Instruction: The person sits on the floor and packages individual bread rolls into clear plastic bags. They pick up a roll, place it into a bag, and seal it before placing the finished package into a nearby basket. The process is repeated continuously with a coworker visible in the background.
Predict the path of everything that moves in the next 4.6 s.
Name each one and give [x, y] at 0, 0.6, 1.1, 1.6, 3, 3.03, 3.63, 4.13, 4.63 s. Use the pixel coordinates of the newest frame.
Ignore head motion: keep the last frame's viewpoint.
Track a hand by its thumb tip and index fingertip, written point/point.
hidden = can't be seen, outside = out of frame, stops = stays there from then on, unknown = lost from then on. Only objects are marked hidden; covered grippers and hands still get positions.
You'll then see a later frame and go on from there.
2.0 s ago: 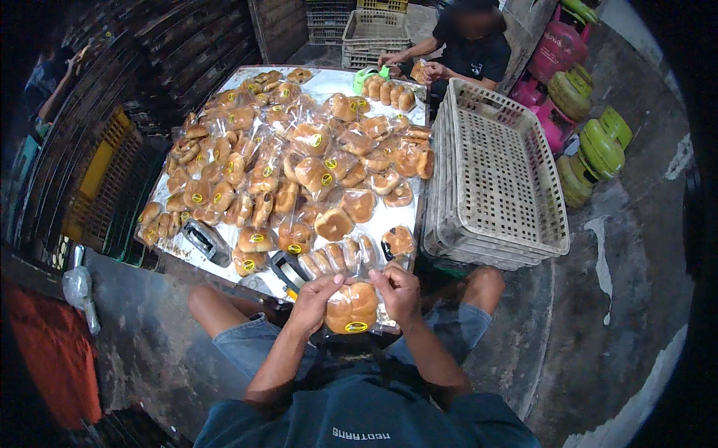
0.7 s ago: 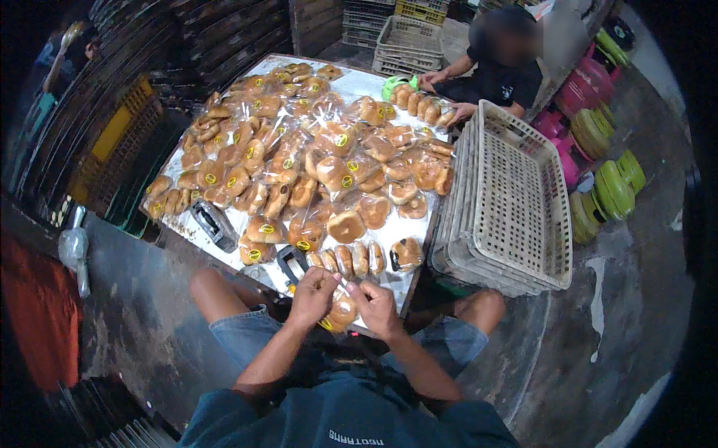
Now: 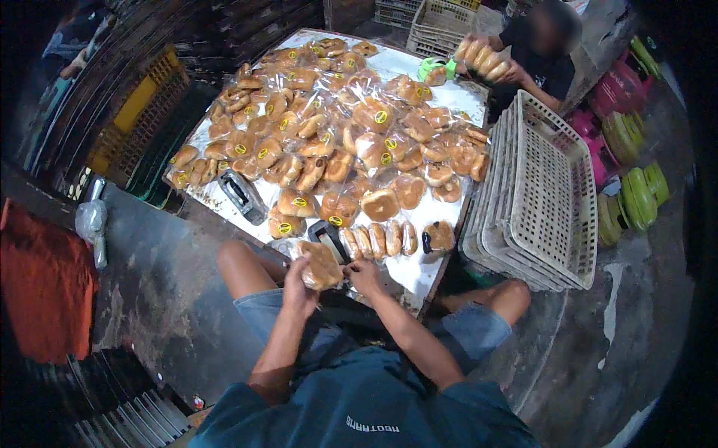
bagged bread roll with yellow sticker: [320, 267] [360, 261] [418, 262] [423, 234] [579, 217] [566, 231] [553, 247] [551, 242] [559, 250]
row of bagged bread rolls: [393, 239] [393, 239] [393, 239] [393, 239] [554, 207] [543, 223] [529, 236] [536, 232] [536, 232]
bagged bread roll with yellow sticker: [375, 151] [375, 151] [375, 151] [375, 151] [375, 151] [375, 151] [375, 151] [375, 151] [382, 191]
left hand: [306, 255]/[317, 250] [371, 282]/[364, 250] [359, 254]/[377, 259] [365, 251]/[371, 254] [545, 207]/[530, 182] [542, 212]/[529, 189] [538, 233]/[523, 214] [456, 150]/[422, 123] [379, 187]/[379, 177]
right hand: [343, 266]/[348, 270] [374, 277]/[379, 283] [412, 258]/[419, 239] [424, 232]/[443, 222] [547, 220]/[559, 205] [542, 225]/[548, 211] [548, 227]/[547, 239] [543, 233]/[545, 238] [458, 263]/[493, 241]

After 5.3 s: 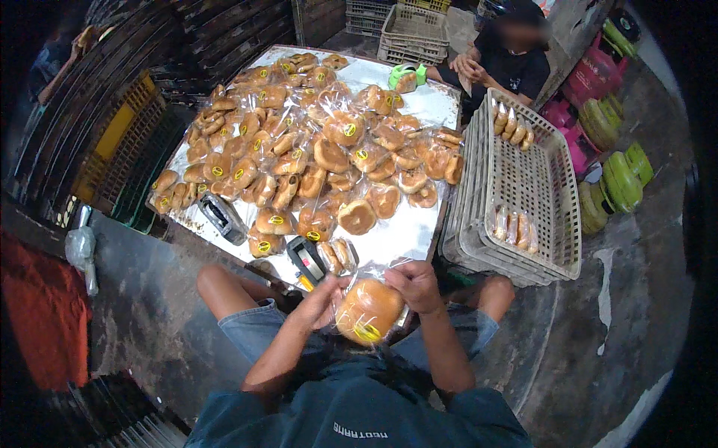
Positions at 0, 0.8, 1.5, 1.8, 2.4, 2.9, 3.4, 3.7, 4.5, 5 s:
bagged bread roll with yellow sticker: [369, 310] [364, 297] [358, 303] [361, 309] [323, 296] [297, 287] [334, 282] [346, 286] [352, 263] [355, 248]
bagged bread roll with yellow sticker: [357, 216] [357, 216] [357, 216] [357, 216] [357, 216] [357, 216] [357, 216] [357, 216] [378, 252] [363, 288]
left hand: [345, 284]/[364, 285] [350, 250]/[369, 258] [371, 282]/[363, 283] [352, 269]/[352, 275] [321, 294]/[301, 280] [280, 280]/[290, 273] [346, 299]/[342, 274] [324, 262]/[338, 263] [362, 241]/[344, 230] [344, 245]/[361, 248]
right hand: [378, 277]/[383, 278] [395, 269]/[416, 244] [376, 276]/[378, 258] [368, 284]/[370, 278] [330, 308]/[334, 290] [325, 291]/[333, 295] [336, 288]/[353, 290] [344, 294]/[349, 263] [392, 243]/[383, 231] [386, 252]/[390, 241]

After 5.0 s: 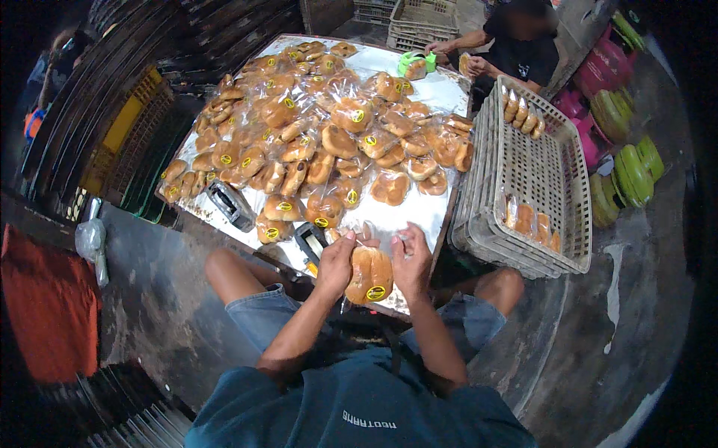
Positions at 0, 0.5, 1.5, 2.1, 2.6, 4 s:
bagged bread roll with yellow sticker: [369, 276] [373, 275] [354, 293] [310, 274] [322, 263] [370, 231]
left hand: [350, 232]/[368, 235] [384, 275]/[380, 244] [347, 263]/[341, 268] [296, 267]/[306, 260] [332, 277]/[318, 250] [303, 141]/[292, 146]
right hand: [393, 239]/[398, 228] [388, 244]/[371, 237] [356, 278]/[358, 279] [334, 265]/[339, 268] [344, 281]/[354, 285] [362, 249]/[377, 230]

